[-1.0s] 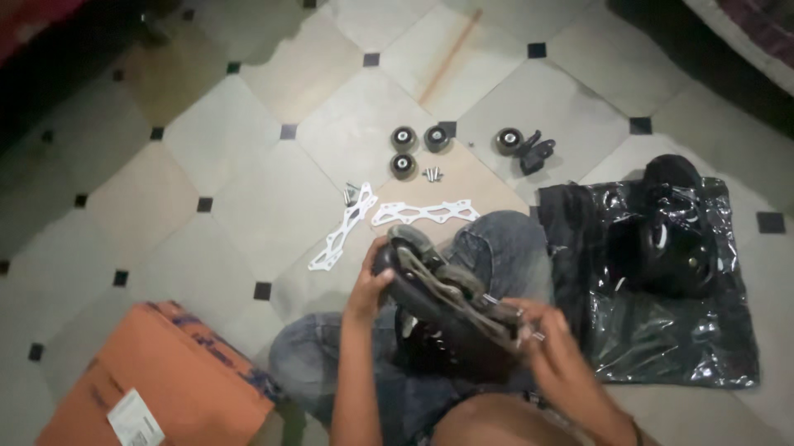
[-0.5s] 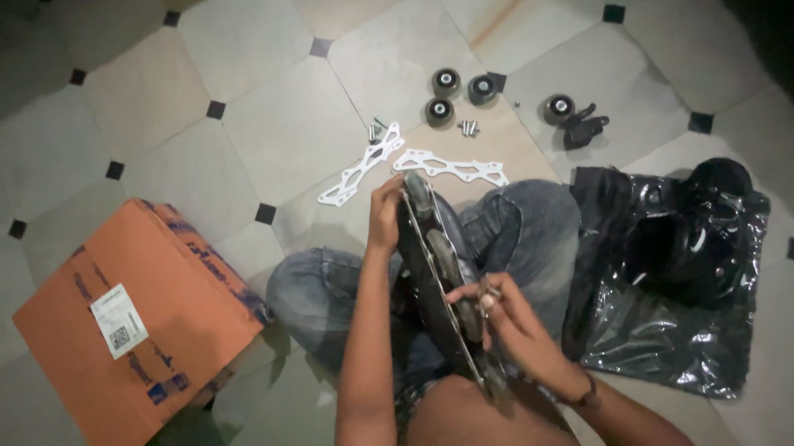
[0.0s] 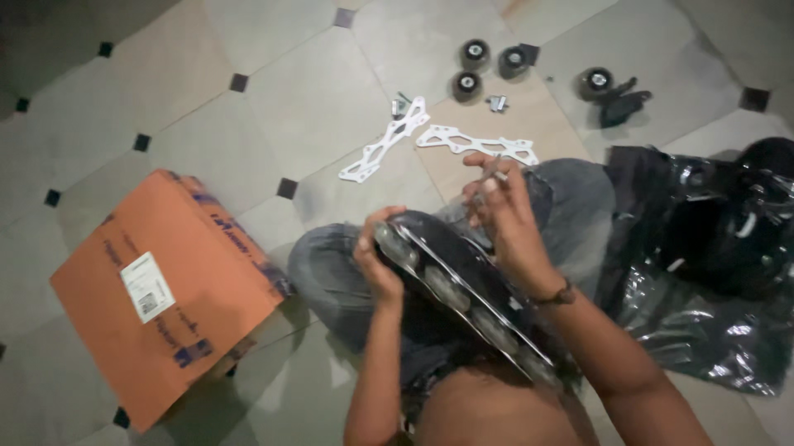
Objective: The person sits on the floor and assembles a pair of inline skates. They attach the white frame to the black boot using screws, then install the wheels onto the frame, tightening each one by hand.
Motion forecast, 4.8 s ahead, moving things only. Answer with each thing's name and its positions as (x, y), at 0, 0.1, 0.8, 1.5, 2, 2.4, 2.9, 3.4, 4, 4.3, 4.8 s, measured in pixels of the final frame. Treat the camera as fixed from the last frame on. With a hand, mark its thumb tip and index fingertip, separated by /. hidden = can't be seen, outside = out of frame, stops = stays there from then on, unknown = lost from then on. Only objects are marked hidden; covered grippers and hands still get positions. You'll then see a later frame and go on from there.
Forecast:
black inline skate with clear wheels: (469, 297) (469, 306) (464, 307) (440, 260) (462, 272) (458, 271) (452, 262) (449, 267) (444, 262) (443, 258) (446, 255)
small metal Allen key: hidden hidden hidden (373, 206) (398, 260) (393, 253) (392, 233) (386, 231) (388, 222) (389, 217) (393, 218)
small metal Allen key: (491, 177) (459, 182) (396, 212) (411, 179) (463, 224) (465, 214) (466, 201) (461, 208) stops
left hand: (361, 236)/(397, 213) (363, 249)/(401, 226) (387, 235)/(375, 209) (366, 220)/(364, 203) (407, 255)/(402, 251) (398, 252)/(394, 251) (399, 234)/(388, 233) (393, 231)/(383, 231) (392, 224)/(377, 222) (395, 221)/(380, 216) (401, 228)/(388, 219)
right hand: (489, 189)/(480, 180) (456, 193)/(445, 183) (390, 222)/(383, 211) (404, 185)/(404, 178) (465, 220)/(461, 213) (468, 211)/(463, 205) (470, 192)/(466, 191) (463, 205)/(462, 201) (463, 206)/(463, 200) stops

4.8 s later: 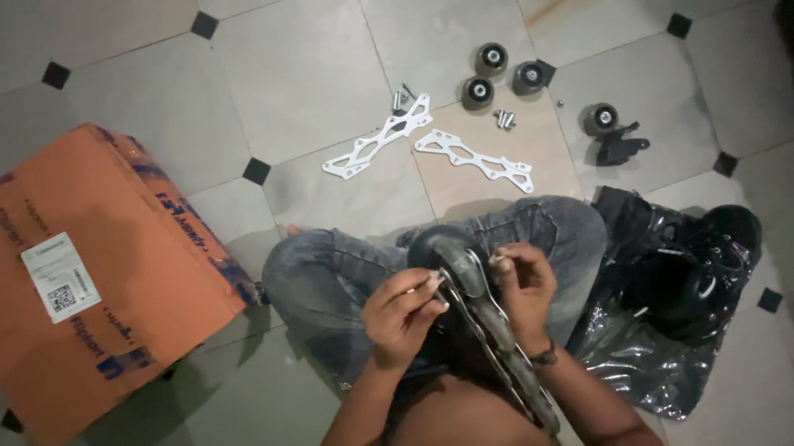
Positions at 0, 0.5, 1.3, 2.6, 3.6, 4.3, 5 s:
black inline skate with clear wheels: (484, 325) (485, 339) (487, 324) (477, 307) (474, 317) (477, 316) (483, 306)
small metal Allen key: (437, 282) (416, 320) (369, 376) (381, 357) (378, 333) (388, 339) (402, 334)
small metal Allen key: (498, 259) (466, 285) (443, 270) (424, 254) (414, 246) (411, 253) (430, 257)
left hand: (445, 298)/(430, 282) (422, 313)/(415, 304) (370, 358)/(360, 341) (382, 349)/(378, 342) (371, 319)/(369, 311) (397, 330)/(396, 327) (400, 332)/(395, 318)
right hand: (500, 261)/(502, 253) (472, 287)/(474, 278) (453, 277)/(449, 264) (455, 259)/(436, 250) (438, 264)/(426, 258) (434, 271)/(428, 251) (442, 273)/(438, 262)

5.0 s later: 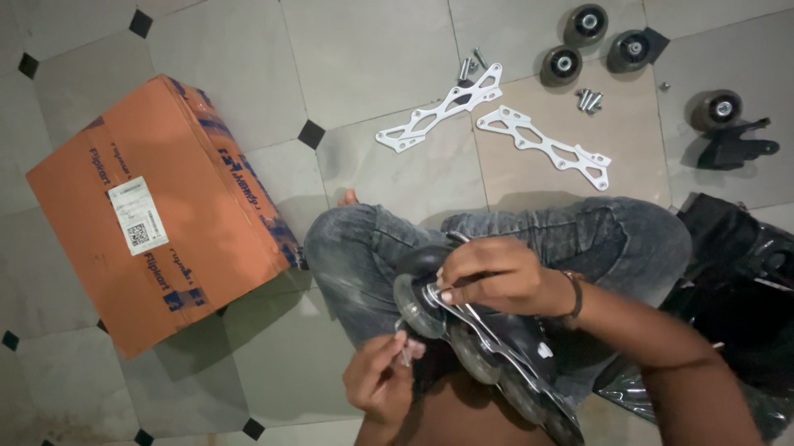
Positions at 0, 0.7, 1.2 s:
small metal Allen key: (404, 347) (385, 330) (395, 328)
left hand: (404, 343)/(400, 330) (390, 325)/(381, 321) (406, 318)/(397, 316)
right hand: (451, 303)/(448, 294) (475, 287)/(468, 287) (488, 260)/(464, 251)

